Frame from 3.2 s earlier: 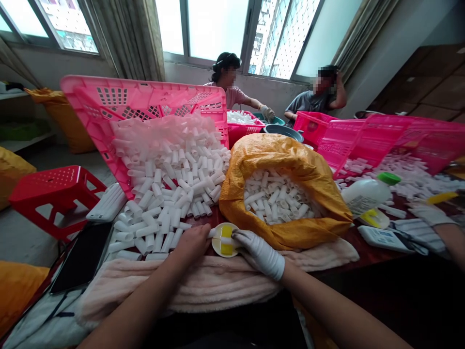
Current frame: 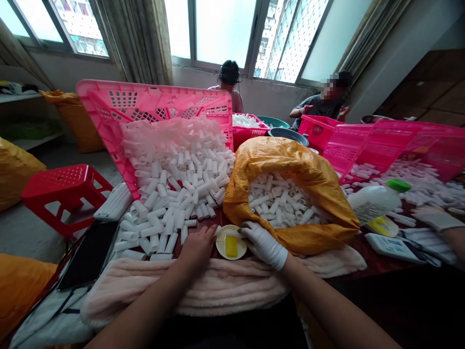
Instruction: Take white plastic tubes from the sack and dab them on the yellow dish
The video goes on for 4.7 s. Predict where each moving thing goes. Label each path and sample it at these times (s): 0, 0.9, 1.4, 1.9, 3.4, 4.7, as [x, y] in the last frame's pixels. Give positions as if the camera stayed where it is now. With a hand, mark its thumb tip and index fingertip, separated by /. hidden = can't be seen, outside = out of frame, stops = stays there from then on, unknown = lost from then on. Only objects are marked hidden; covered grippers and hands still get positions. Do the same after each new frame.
translucent white tube cap: [217, 231] [215, 231] [224, 238] [233, 271] hidden hidden
white plastic tube: hidden [230, 252] [240, 233] [243, 266] hidden hidden
left hand: [214, 237]/[216, 226] [214, 236]/[214, 225] [223, 245]/[226, 233] [237, 276]/[237, 277] [213, 243]/[209, 244] [213, 244]/[208, 245]

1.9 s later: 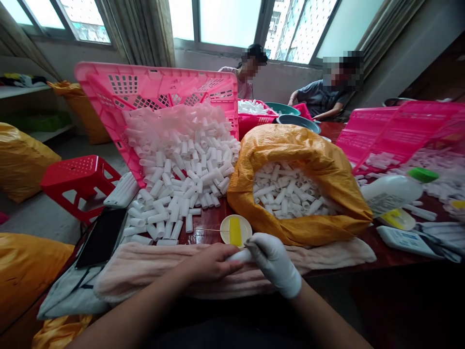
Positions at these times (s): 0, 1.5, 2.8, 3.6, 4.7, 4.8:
white plastic tube: hidden hidden hidden [253, 225] [238, 228] [238, 227]
left hand: [240, 263]/[240, 264] [217, 232]/[213, 232] stops
right hand: [254, 246]/[251, 250] [262, 211]/[258, 206] unknown

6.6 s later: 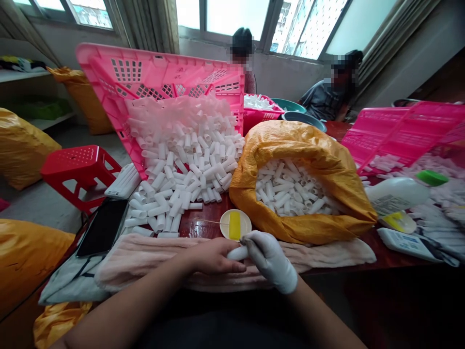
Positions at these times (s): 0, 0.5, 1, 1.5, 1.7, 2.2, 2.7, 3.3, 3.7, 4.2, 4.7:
translucent white tube cap: hidden hidden [217, 211] [220, 211] [220, 212] [220, 210] [218, 208] [230, 236] [236, 250] hidden hidden
white plastic tube: hidden hidden hidden hidden [239, 215] [236, 226] [238, 228] [240, 231] [249, 248] hidden hidden
translucent white tube cap: hidden hidden hidden hidden hidden hidden hidden hidden hidden [191, 212] [218, 219]
left hand: [242, 266]/[242, 261] [200, 208]/[201, 209] [215, 216]/[218, 204] [219, 217]/[218, 207] [219, 217]/[218, 207] [218, 216]/[217, 207] [215, 214]/[216, 204] [234, 241]/[227, 239] [235, 252]/[237, 252] [186, 209]/[192, 209] [217, 223]/[216, 224]
right hand: [250, 242]/[246, 246] [339, 282]/[337, 273] unknown

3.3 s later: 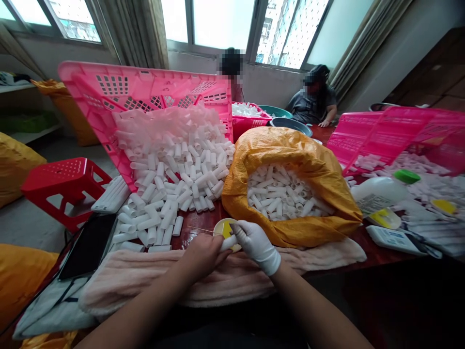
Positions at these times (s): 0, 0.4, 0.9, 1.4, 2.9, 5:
translucent white tube cap: [224, 245] [229, 260] hidden hidden hidden hidden
white plastic tube: [232, 239] [241, 257] hidden hidden hidden hidden
translucent white tube cap: hidden hidden [184, 222] [211, 228] [211, 226] hidden
left hand: [227, 249]/[220, 248] [228, 262]/[230, 262] [178, 220]/[184, 219] [210, 232]/[209, 233] [210, 230]/[206, 231] [201, 227]/[201, 226]
right hand: [233, 226]/[230, 234] [251, 251]/[248, 253] [330, 276]/[324, 272] unknown

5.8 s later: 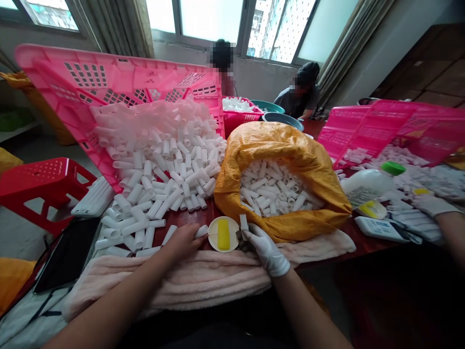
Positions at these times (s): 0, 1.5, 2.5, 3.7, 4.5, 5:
translucent white tube cap: [201, 231] [204, 229] [203, 228] [214, 268] hidden hidden
white plastic tube: [244, 225] [226, 220] [222, 239] [225, 262] hidden hidden
translucent white tube cap: hidden hidden hidden hidden [171, 231] [199, 228]
left hand: [207, 234]/[199, 240] [203, 232]/[201, 233] [204, 232]/[201, 232] [225, 279]/[222, 280] [165, 231]/[175, 226] [197, 231]/[195, 233]
right hand: [241, 229]/[240, 230] [232, 223]/[223, 218] [232, 244]/[223, 240] [222, 246]/[220, 258] [312, 250]/[307, 243] [245, 188]/[249, 189]

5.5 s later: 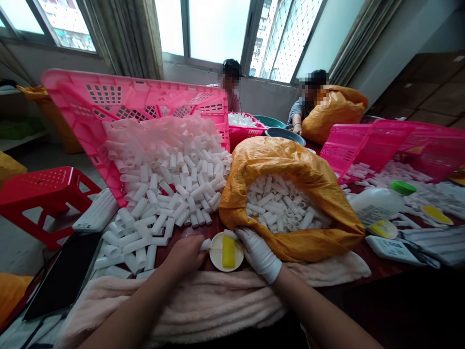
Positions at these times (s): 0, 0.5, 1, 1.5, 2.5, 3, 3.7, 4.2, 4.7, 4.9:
translucent white tube cap: [206, 244] [205, 245] [206, 243] [216, 253] hidden hidden hidden hidden hidden hidden
white plastic tube: hidden [229, 245] [229, 259] [235, 250] hidden hidden hidden hidden hidden hidden
translucent white tube cap: hidden hidden hidden hidden hidden [182, 211] [209, 243] stops
white plastic tube: hidden hidden hidden hidden hidden hidden [233, 240] [233, 251] [229, 262] [225, 265]
left hand: [207, 248]/[202, 251] [207, 248]/[202, 251] [208, 247]/[203, 250] [218, 258]/[220, 254] [172, 231]/[178, 231] [178, 228]/[188, 218] [207, 247]/[207, 246] [208, 249]/[206, 249] [209, 249]/[206, 249] [208, 247]/[205, 246]

